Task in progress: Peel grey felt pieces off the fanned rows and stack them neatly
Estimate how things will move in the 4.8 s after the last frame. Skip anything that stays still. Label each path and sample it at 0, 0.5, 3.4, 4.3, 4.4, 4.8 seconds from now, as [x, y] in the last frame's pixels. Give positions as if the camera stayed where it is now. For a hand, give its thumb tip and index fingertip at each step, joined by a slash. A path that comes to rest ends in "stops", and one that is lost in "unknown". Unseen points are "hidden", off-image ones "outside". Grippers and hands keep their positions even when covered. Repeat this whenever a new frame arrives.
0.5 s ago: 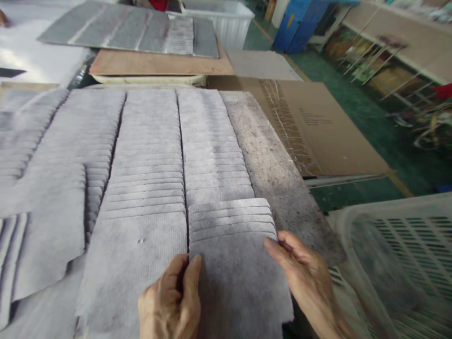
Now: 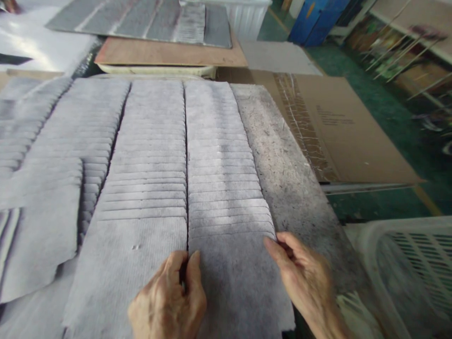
left hand: [192, 256]/[190, 271] [188, 256]/[187, 265] [216, 278]/[222, 259] [226, 271]/[227, 246] stops
right hand: [267, 237]/[270, 250] [269, 238]/[272, 252] [282, 259]/[274, 251] [261, 241]/[271, 256] stops

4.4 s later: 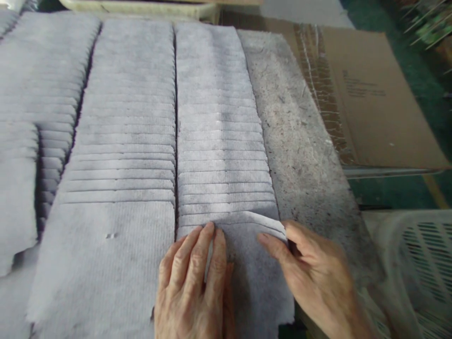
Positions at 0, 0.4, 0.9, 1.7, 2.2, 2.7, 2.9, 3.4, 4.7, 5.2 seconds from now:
fanned bunch of grey felt pieces: [237, 270] [238, 272] [237, 270] [240, 264] [238, 264] [238, 264] [237, 259] stops
left hand: [220, 265]/[223, 237] [220, 265]/[224, 238] [219, 264]/[223, 240] [224, 264]/[228, 239] [224, 263]/[226, 236] [223, 264]/[227, 237] [222, 260]/[219, 231] [208, 235]/[213, 206] [192, 219]/[184, 229] [189, 225]/[174, 199]
right hand: [266, 231]/[275, 251] [267, 229]/[267, 244] [263, 228]/[284, 255] [269, 234]/[268, 215] [269, 224]/[286, 245] [273, 222]/[289, 249] [271, 223]/[286, 248] [265, 217]/[265, 201] [274, 215]/[285, 237] [275, 219]/[283, 216]

